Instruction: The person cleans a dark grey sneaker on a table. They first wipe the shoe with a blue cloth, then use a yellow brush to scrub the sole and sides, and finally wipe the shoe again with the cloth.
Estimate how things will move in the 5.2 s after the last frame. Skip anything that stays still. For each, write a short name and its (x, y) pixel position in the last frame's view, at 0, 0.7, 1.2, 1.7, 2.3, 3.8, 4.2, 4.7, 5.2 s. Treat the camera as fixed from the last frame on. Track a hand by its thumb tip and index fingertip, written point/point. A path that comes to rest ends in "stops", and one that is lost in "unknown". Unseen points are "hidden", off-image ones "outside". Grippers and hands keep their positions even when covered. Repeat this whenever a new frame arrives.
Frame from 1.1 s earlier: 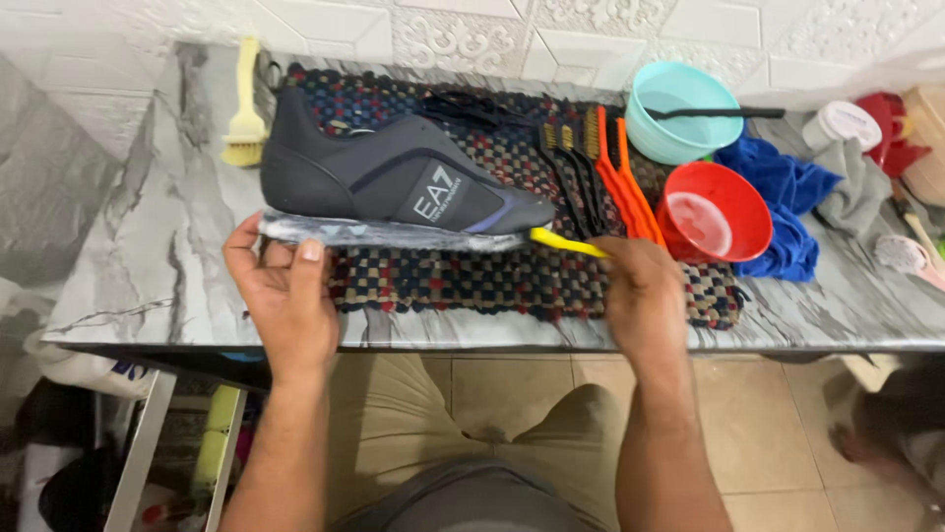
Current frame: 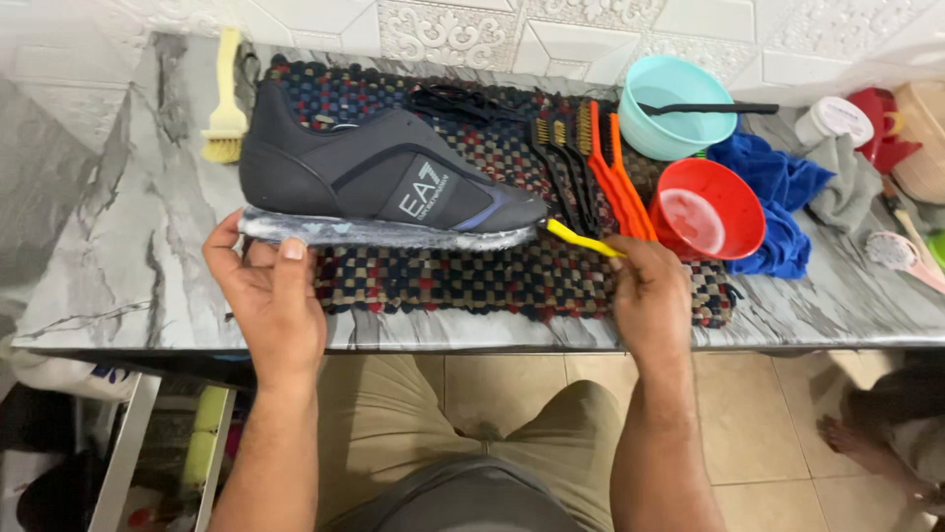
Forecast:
dark grey sneaker: (376, 177) (382, 188) (375, 197) (386, 194) (394, 194) (366, 172) (373, 173) (376, 180) (382, 186)
thin bright yellow brush: (588, 242) (530, 252) (420, 258) (470, 258) (743, 225) (740, 243) stops
blue microfiber cloth: (775, 171) (775, 171) (775, 171) (775, 171) (775, 171) (928, 157) (566, 261) (546, 259) (546, 263)
left hand: (294, 241)/(245, 218) (317, 265)/(251, 233) (331, 272)/(253, 235) (328, 268)/(257, 235) (317, 268)/(273, 240) (309, 249)/(257, 242) (303, 244)/(255, 231) (314, 251)/(259, 230) (324, 261)/(261, 236)
right hand: (617, 258)/(606, 244) (562, 266)/(549, 251) (471, 279)/(445, 266) (514, 274)/(491, 260) (767, 271)/(772, 253) outside (575, 211)/(591, 198) (552, 200)/(551, 184) (552, 210)/(546, 196)

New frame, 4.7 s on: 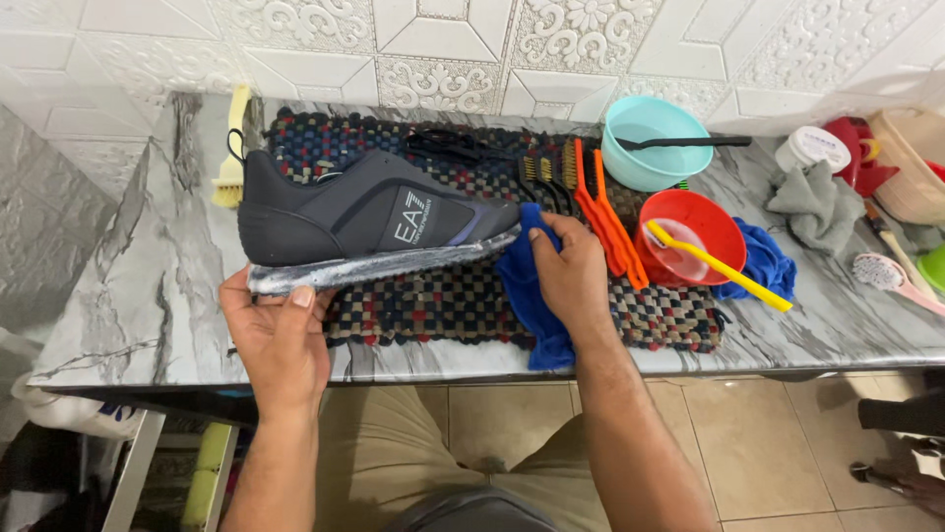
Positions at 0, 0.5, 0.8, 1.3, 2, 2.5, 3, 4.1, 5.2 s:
dark grey sneaker: (366, 219) (373, 224) (375, 229) (376, 231) (390, 237) (404, 240) (403, 244) (406, 227) (410, 225)
blue microfiber cloth: (532, 288) (530, 292) (531, 297) (520, 301) (503, 317) (489, 325) (458, 336) (394, 404) (574, 296)
left hand: (308, 286)/(257, 268) (318, 295)/(259, 273) (328, 304)/(267, 281) (337, 313)/(272, 288) (376, 328)/(291, 294) (398, 339)/(308, 298) (402, 336)/(307, 290) (403, 327)/(340, 289) (428, 312)/(315, 246)
right hand: (535, 232)/(534, 217) (534, 242)/(528, 229) (534, 247)/(524, 235) (529, 258)/(518, 249) (515, 276)/(505, 267) (499, 281)/(487, 274) (468, 298)/(455, 289) (403, 336)/(397, 321) (667, 245)/(637, 230)

